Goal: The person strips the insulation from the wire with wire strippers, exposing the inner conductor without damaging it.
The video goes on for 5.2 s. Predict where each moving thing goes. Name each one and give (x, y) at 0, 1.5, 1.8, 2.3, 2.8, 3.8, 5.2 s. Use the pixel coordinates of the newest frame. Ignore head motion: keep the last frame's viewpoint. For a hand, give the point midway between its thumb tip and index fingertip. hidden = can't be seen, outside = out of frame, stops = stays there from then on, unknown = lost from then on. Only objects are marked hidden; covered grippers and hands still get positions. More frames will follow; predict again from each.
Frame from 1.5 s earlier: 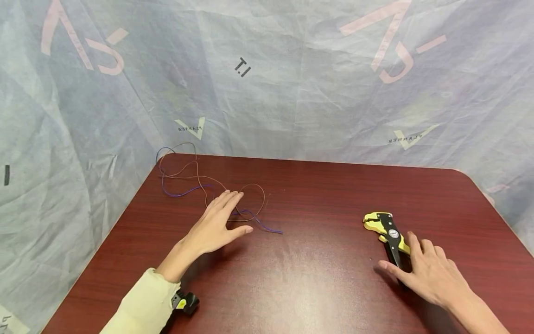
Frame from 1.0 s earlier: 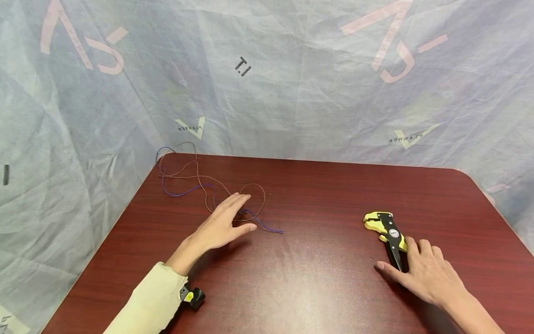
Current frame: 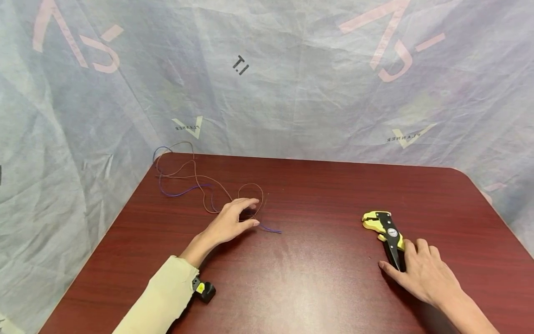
yellow and black wire stripper: (392, 236) (394, 238) (395, 239) (401, 238) (397, 237) (379, 227) (356, 226)
left hand: (259, 211) (253, 214) (252, 212) (251, 211) stops
right hand: (396, 259) (395, 257) (398, 265) (404, 266) (387, 259) (367, 246) (349, 245)

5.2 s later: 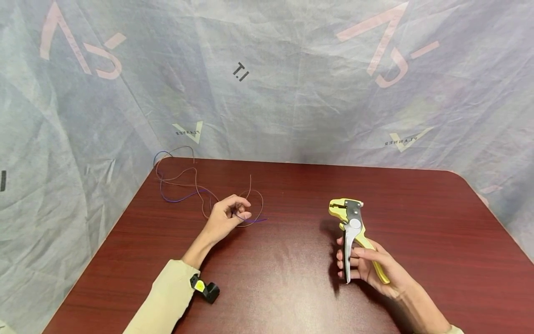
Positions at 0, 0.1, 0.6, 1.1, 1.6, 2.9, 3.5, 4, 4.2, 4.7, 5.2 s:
yellow and black wire stripper: (355, 229) (355, 229) (353, 230) (353, 230) (353, 230) (350, 230) (342, 230) (334, 228) (330, 227) (321, 225) (317, 227)
left hand: (250, 211) (250, 213) (253, 225) (254, 218) (252, 211) (258, 210) (260, 210) (263, 211) (264, 213) (266, 211) (270, 212)
right hand: (348, 247) (348, 247) (346, 248) (347, 248) (347, 248) (341, 249) (332, 259) (325, 258) (322, 258) (313, 256) (310, 259)

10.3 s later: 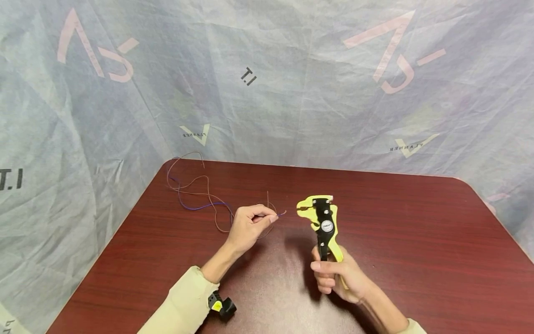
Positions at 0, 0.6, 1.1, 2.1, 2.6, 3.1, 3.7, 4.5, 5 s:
yellow and black wire stripper: (326, 231) (333, 228) (342, 226) (348, 222) stops
left hand: (279, 219) (281, 223) (283, 229) (283, 242) (281, 226) (272, 212) (269, 220) (272, 234) (272, 238)
right hand: (317, 269) (325, 262) (330, 257) (335, 252) stops

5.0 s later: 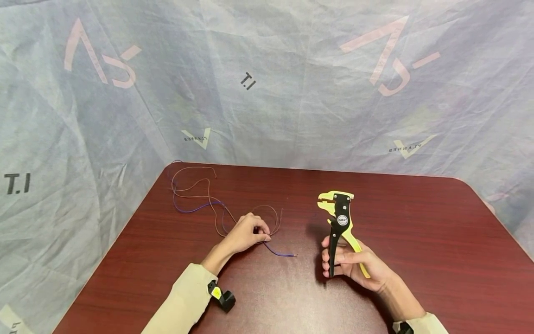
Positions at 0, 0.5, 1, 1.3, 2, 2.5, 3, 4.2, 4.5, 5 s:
left hand: (271, 239) (270, 238) (270, 234) (272, 227) (272, 219) (274, 211) (272, 213) (274, 212) (277, 209) (279, 214)

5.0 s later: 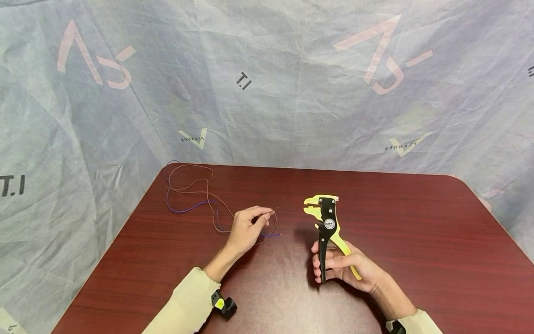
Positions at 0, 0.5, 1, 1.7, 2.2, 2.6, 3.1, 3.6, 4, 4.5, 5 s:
yellow and black wire stripper: (329, 228) (325, 230) (320, 233) (316, 237) stops
left hand: (272, 214) (275, 214) (279, 217) (282, 221) (284, 223) stops
right hand: (321, 259) (318, 262) (314, 265) (312, 271) (311, 273) (310, 275) (311, 277) (313, 278) (311, 279) (310, 278) (312, 274)

